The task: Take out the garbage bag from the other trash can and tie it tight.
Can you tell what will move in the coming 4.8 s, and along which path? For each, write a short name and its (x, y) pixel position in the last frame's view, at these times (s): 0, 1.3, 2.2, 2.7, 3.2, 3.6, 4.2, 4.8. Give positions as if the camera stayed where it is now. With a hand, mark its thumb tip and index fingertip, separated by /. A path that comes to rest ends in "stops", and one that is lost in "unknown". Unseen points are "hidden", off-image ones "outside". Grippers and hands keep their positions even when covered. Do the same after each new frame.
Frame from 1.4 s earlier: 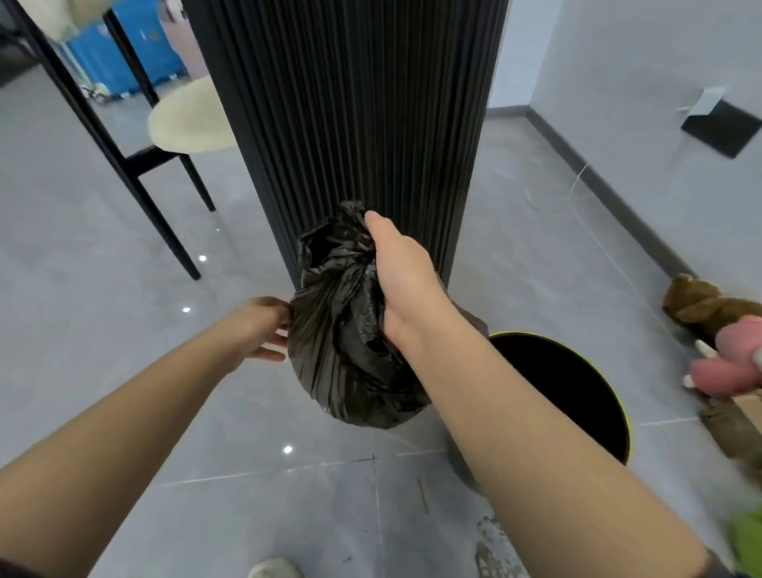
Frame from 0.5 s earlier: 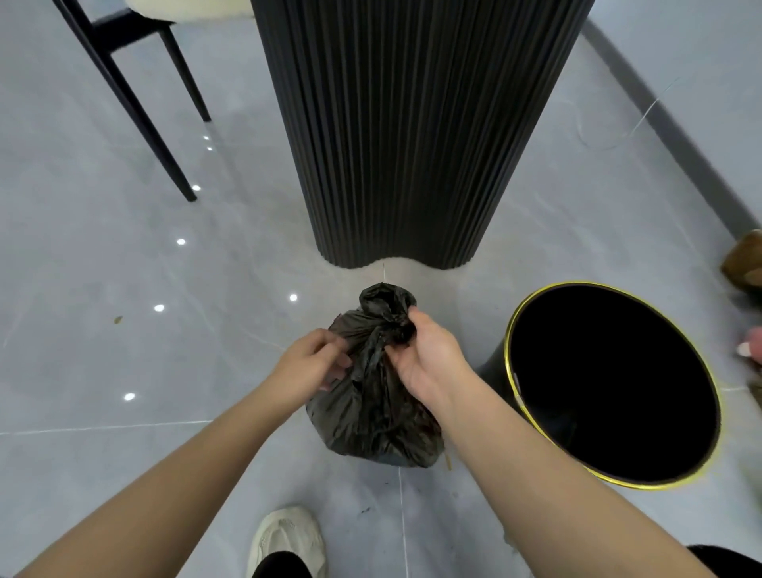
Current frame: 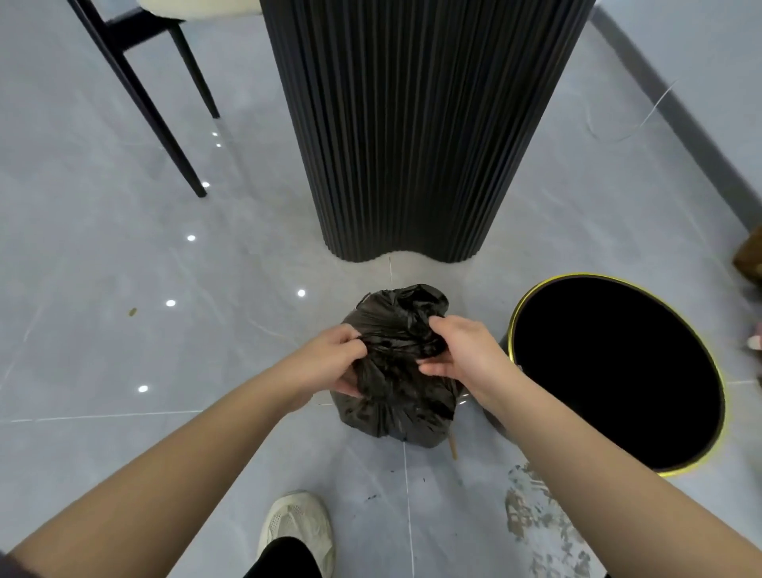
black garbage bag: (395, 372) (394, 386) (391, 386) (389, 383) (383, 402) (379, 412) (381, 410) (373, 406)
left hand: (364, 353)/(368, 356) (382, 351)/(398, 342) (384, 330)/(388, 347) (398, 342)/(395, 341) (400, 342)/(409, 342) (392, 358)/(403, 356) (384, 346)/(394, 354) (378, 340)/(380, 342)
right hand: (426, 318)/(415, 328) (421, 353)/(395, 341) (404, 344)/(401, 318) (418, 327)/(402, 329) (395, 343)/(379, 350) (385, 366)/(380, 381) (400, 356)/(390, 372) (370, 376)/(381, 366)

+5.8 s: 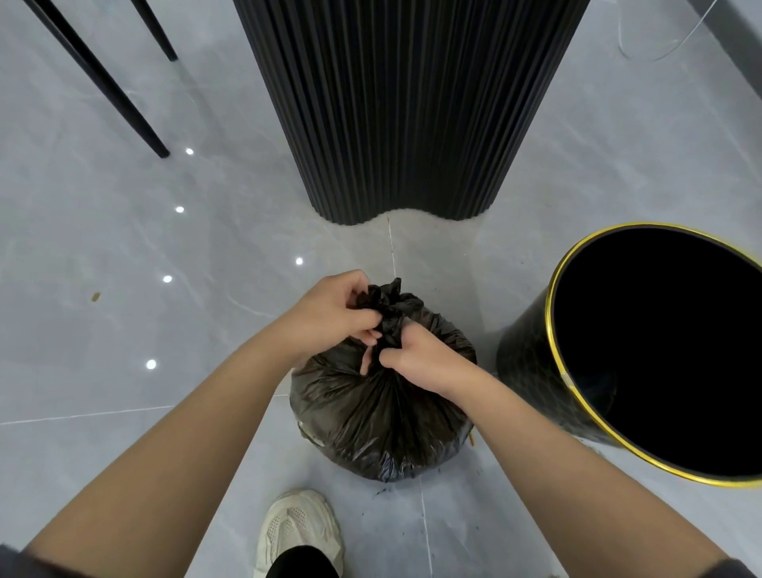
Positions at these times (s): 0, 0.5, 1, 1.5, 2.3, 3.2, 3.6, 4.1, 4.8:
black garbage bag: (381, 391) (385, 390) (386, 383) (393, 389) (411, 364) (396, 383) (396, 389) (380, 387) (402, 382)
left hand: (374, 318)/(375, 310) (375, 319)/(382, 313) (338, 288)/(324, 249) (350, 363)/(357, 350) (385, 297)/(360, 318) (383, 329)/(377, 317) (384, 343)/(382, 338) (327, 311)/(340, 300) (346, 332)/(361, 315)
right hand: (380, 359)/(356, 353) (364, 345)/(367, 342) (374, 348)/(389, 347) (372, 363)/(379, 351) (379, 319)/(401, 315) (391, 346)/(409, 343) (405, 338)/(399, 299) (352, 330)/(356, 344) (358, 330)/(364, 327)

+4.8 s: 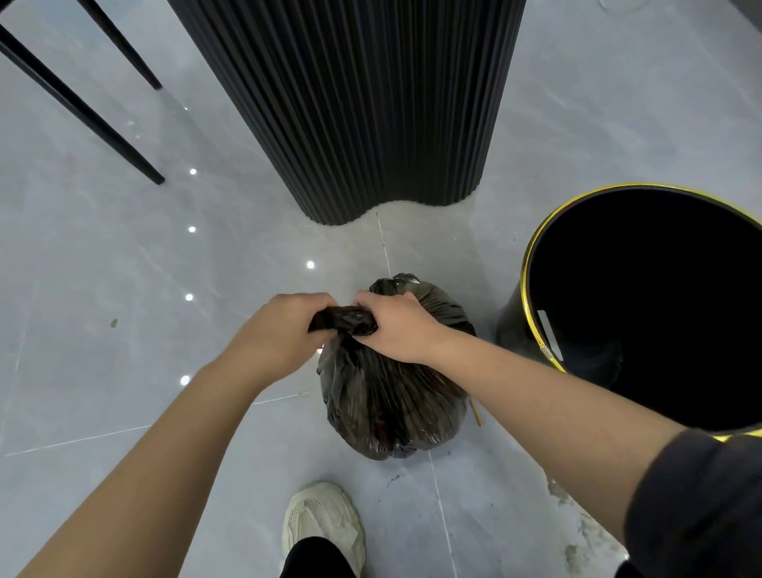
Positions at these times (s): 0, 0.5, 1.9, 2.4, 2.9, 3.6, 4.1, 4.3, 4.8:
black garbage bag: (393, 372) (389, 368) (388, 370) (393, 374) (395, 377) (391, 375) (391, 374) (396, 384) (397, 403)
left hand: (333, 330)/(345, 312) (340, 312)/(341, 304) (306, 277)/(297, 250) (298, 320)/(313, 311) (341, 333)/(336, 348) (336, 347)/(329, 363) (348, 349)/(342, 358) (353, 338)/(327, 363) (358, 318)/(344, 350)
right hand: (346, 327)/(352, 323) (343, 327)/(362, 337) (343, 339)/(365, 346) (351, 340)/(370, 351) (348, 344)/(375, 356) (358, 348)/(372, 357) (354, 353)/(363, 328) (355, 352)/(368, 334) (357, 340)/(367, 319)

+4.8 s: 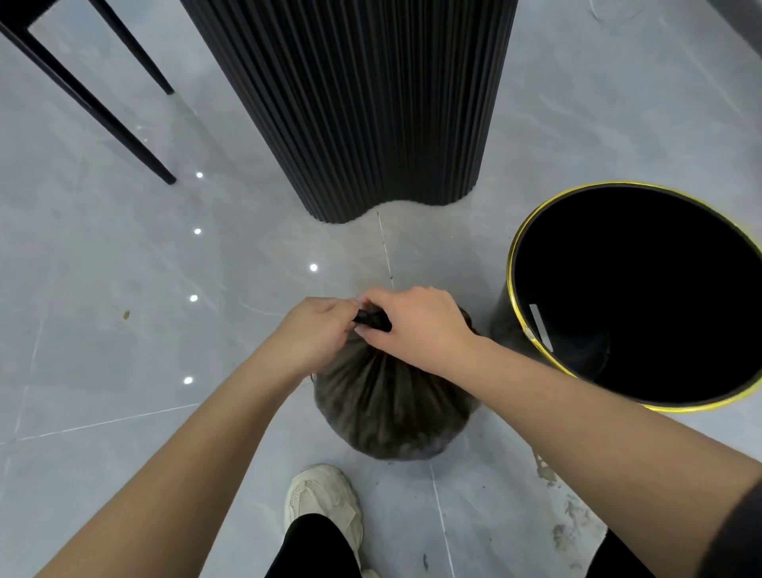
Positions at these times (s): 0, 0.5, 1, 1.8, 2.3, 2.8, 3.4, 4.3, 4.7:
black garbage bag: (392, 379) (402, 363) (399, 347) (407, 341) (403, 365) (386, 358) (397, 350) (387, 343) (407, 357)
left hand: (357, 301)/(343, 328) (361, 294)/(348, 319) (359, 296)/(344, 324) (356, 297)/(339, 324) (357, 302)/(337, 325) (361, 304)/(340, 327) (361, 330)/(352, 352) (391, 381)/(384, 383) (349, 321)/(359, 330)
right hand: (356, 322)/(365, 304) (365, 314)/(383, 308) (368, 320)/(385, 312) (367, 318)/(385, 305) (365, 322)/(385, 306) (373, 316)/(381, 301) (370, 329)/(375, 329) (397, 322)/(391, 318) (423, 340)/(411, 336)

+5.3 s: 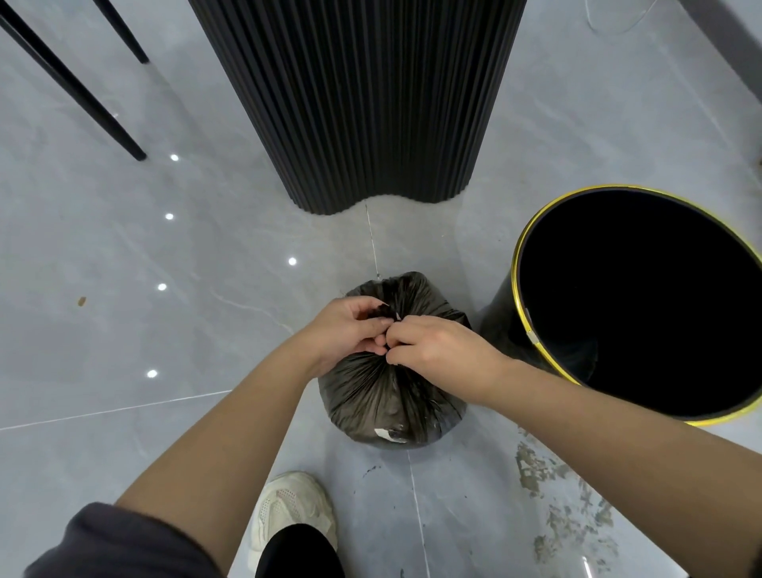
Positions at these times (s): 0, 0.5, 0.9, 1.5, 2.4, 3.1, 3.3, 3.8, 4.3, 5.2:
black garbage bag: (393, 364) (396, 374) (396, 374) (394, 372) (389, 370) (392, 368) (393, 364) (390, 359) (380, 350) (400, 344)
left hand: (389, 325)/(396, 321) (373, 325)/(380, 321) (377, 323)/(385, 316) (378, 311)/(376, 335) (380, 312)/(373, 337) (375, 321)/(383, 333) (356, 302)/(351, 304) (384, 324)/(388, 328) (385, 318)/(390, 316) (390, 307)/(393, 310)
right hand: (404, 358)/(394, 359) (406, 328)/(395, 325) (405, 333)/(392, 329) (398, 332)/(391, 326) (390, 337)/(384, 325) (392, 334)/(385, 326) (395, 324)/(391, 318) (395, 322)/(391, 313) (394, 316)/(388, 314) (399, 305)/(398, 306)

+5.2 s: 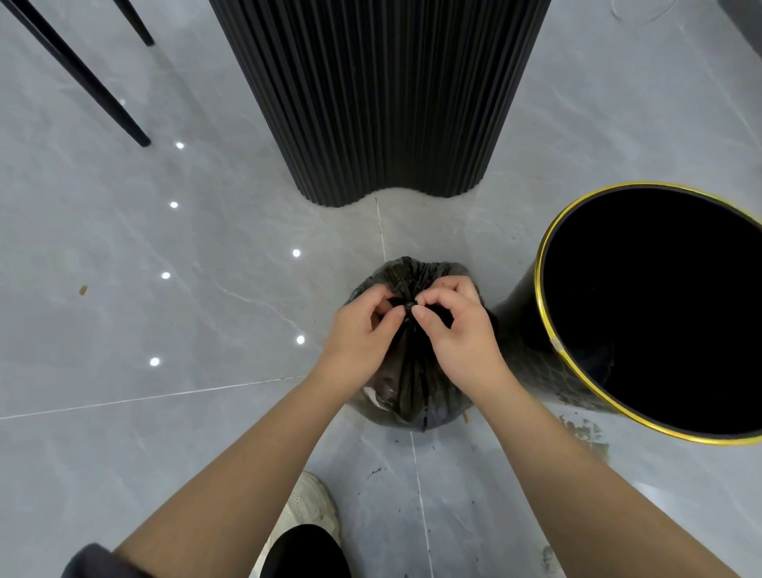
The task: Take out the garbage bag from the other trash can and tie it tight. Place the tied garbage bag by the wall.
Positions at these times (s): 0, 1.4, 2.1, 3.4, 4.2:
black garbage bag: (412, 346) (405, 358) (393, 357) hidden hidden
left hand: (402, 307)/(405, 310) (408, 309)/(415, 311) (391, 319)/(396, 321) unknown
right hand: (413, 305)/(412, 306) (419, 309)/(417, 308) (404, 342)/(408, 332) unknown

